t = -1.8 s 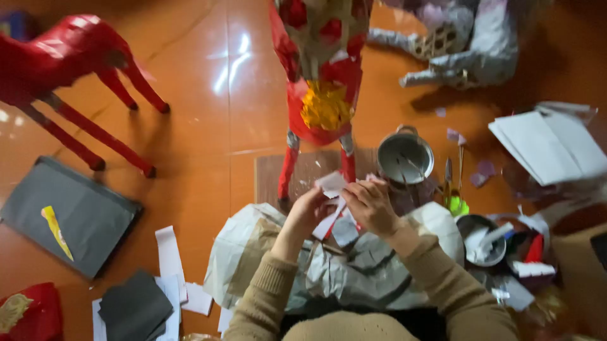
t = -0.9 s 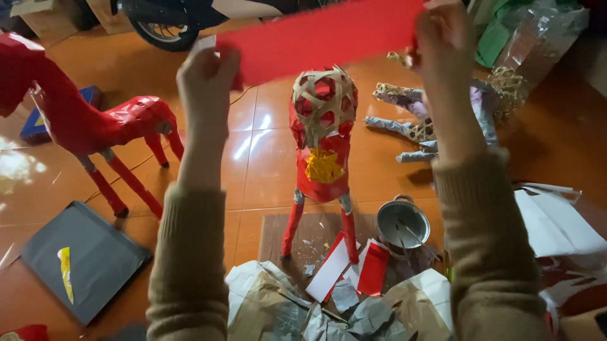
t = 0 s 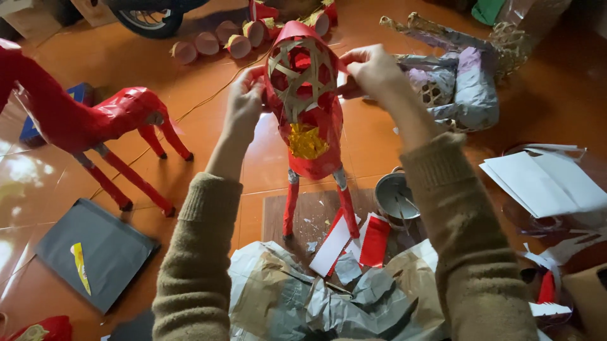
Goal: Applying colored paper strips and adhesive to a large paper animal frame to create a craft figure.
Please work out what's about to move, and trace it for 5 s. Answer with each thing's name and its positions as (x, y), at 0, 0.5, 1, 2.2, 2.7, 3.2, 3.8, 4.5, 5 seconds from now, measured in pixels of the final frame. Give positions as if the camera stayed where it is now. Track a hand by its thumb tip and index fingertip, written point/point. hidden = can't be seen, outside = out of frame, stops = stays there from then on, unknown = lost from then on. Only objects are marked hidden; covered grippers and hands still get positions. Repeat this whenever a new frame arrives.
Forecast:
red paper strip with white back: (330, 247) (330, 247) (330, 247) (330, 247) (344, 264) (335, 256) (326, 263) (319, 250) (322, 253)
thin glue brush: (401, 214) hidden hidden hidden hidden (395, 257) (334, 260) (331, 288) (332, 252)
left hand: (263, 78)/(272, 70) (274, 81)/(282, 72) (270, 94)/(261, 63) (275, 209)/(267, 195) (333, 285)/(321, 277) (319, 271)/(320, 273) (323, 278)/(320, 281) (316, 271)/(319, 272) (317, 267)/(318, 273)
right hand: (350, 66)/(336, 66) (339, 79)/(325, 76) (346, 83)/(344, 70) (389, 207)/(391, 199) (401, 255)/(404, 243) (398, 251)/(392, 248) (355, 285)/(353, 275) (351, 313)/(346, 305) (349, 279)/(345, 269)

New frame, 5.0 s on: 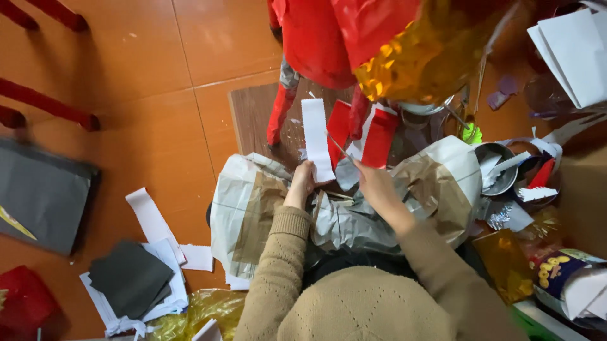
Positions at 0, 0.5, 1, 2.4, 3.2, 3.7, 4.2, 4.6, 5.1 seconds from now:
red paper strip with white back: (318, 138) (321, 140) (324, 146) (393, 188) hidden hidden hidden hidden hidden
thin glue brush: (343, 152) (332, 115) (328, 126) hidden (459, 122) stops
left hand: (315, 156)/(314, 159) (318, 166)/(317, 161) (321, 165)/(323, 164) (335, 158)/(329, 143) unknown
right hand: (362, 176)/(355, 163) (349, 141)/(340, 132) (337, 143)/(331, 143) (410, 154)/(407, 153) unknown

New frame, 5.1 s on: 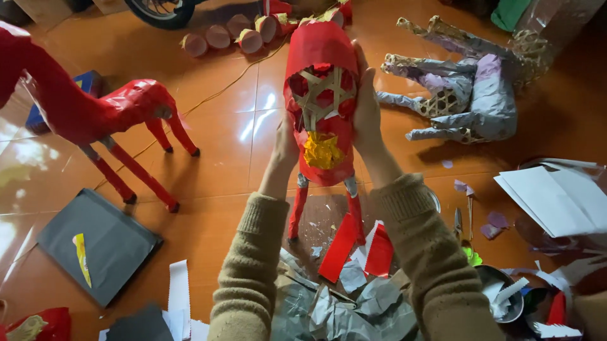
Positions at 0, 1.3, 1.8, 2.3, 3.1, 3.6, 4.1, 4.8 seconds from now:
stack of red and white paper strips: (377, 251) (388, 265) (385, 262) (367, 282) (351, 284) (341, 273) (344, 277) (345, 285)
left hand: (290, 110)/(307, 100) (334, 280)/(337, 277) (341, 280)/(345, 278) (364, 289)/(362, 272) (339, 273)/(342, 276) (345, 268)/(335, 262) (337, 268)/(335, 270) (334, 271)/(337, 273)
right hand: (371, 71)/(353, 45) (380, 287)/(380, 282) (373, 278)/(375, 280) (372, 267)/(366, 261) (355, 275)/(364, 259) (361, 269)/(362, 266) (353, 268)/(360, 283) (356, 265)/(351, 279)

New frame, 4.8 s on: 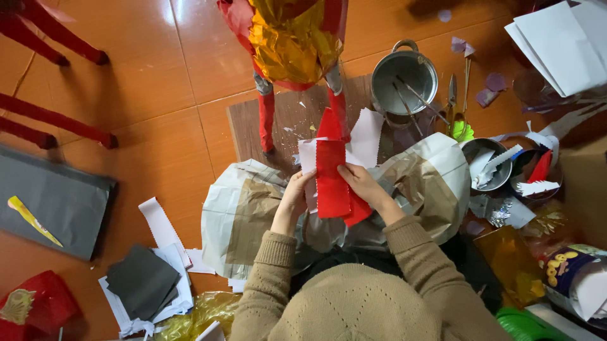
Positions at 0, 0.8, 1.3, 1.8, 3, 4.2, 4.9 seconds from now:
stack of red and white paper strips: (327, 178) (319, 173) (323, 168) (309, 154) (313, 136) stops
red paper strip with white back: (358, 208) (365, 149) stops
thin glue brush: (409, 111) (409, 111) (409, 111) (409, 111) (386, 130) (318, 169) (323, 192)
left hand: (314, 169)/(317, 170) (311, 170)/(309, 167) (312, 165)/(312, 165) (317, 162)/(318, 155) (295, 155)/(295, 152) (294, 161)/(296, 159) (291, 157)/(294, 160)
right hand: (339, 162)/(334, 176) (367, 153)/(370, 123) (327, 166)/(334, 146) (312, 171)/(313, 170) (382, 142)/(386, 135) (340, 189)/(334, 180) (338, 207)/(331, 198)

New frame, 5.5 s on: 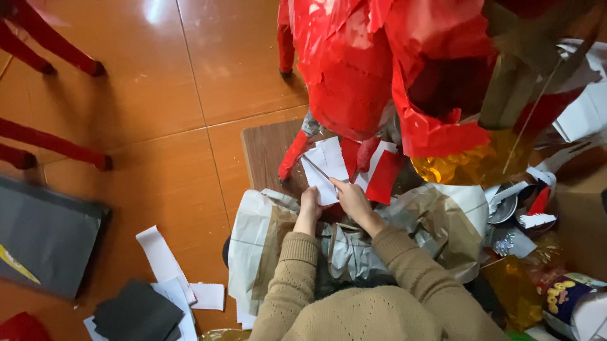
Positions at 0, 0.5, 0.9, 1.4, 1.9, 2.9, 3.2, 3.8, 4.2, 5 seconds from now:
red paper strip with white back: (320, 175) (324, 172) (319, 180) (380, 199) outside outside outside hidden hidden hidden
stack of red and white paper strips: (334, 158) (334, 158) (334, 158) (334, 158) (334, 158) (334, 158) (334, 158) (334, 158) (342, 179) (344, 173)
thin glue brush: (321, 171) (336, 170) (431, 143) (444, 135) (444, 135) (444, 135) (444, 135) (444, 135) (444, 135) (416, 171)
left hand: (316, 184)/(313, 185) (319, 179)/(317, 180) (316, 176)/(316, 177) (369, 206)/(351, 170) outside/(393, 75) outside outside (270, 156)/(278, 148) (344, 181)/(328, 182) (333, 187)/(327, 183)
right hand: (340, 190)/(328, 178) (359, 193)/(352, 181) (444, 173)/(443, 162) (417, 209)/(415, 209) outside outside unknown

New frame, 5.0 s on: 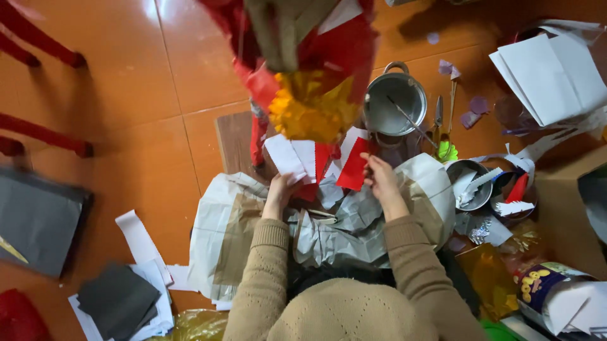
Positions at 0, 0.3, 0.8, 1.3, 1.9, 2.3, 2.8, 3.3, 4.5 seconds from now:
red paper strip with white back: (284, 157) (285, 160) (286, 164) (288, 165) (291, 169) (291, 167) (289, 167) (293, 140) outside
thin glue brush: (368, 152) (385, 196) (285, 165) (303, 210) (290, 166) (300, 170) (330, 175) (413, 132) hidden
left hand: (294, 171)/(291, 168) (295, 176)/(290, 172) (298, 183)/(290, 176) (286, 175)/(286, 176) (287, 178)/(288, 177) (288, 175)/(287, 174) (286, 173)/(284, 170) (292, 162)/(297, 155) outside
right hand: (370, 155)/(364, 152) (389, 188)/(381, 187) (311, 177)/(302, 172) (332, 227)/(326, 221) (315, 185)/(303, 174) (326, 187)/(313, 177) (360, 200)/(348, 185) (342, 162)/(339, 147) outside

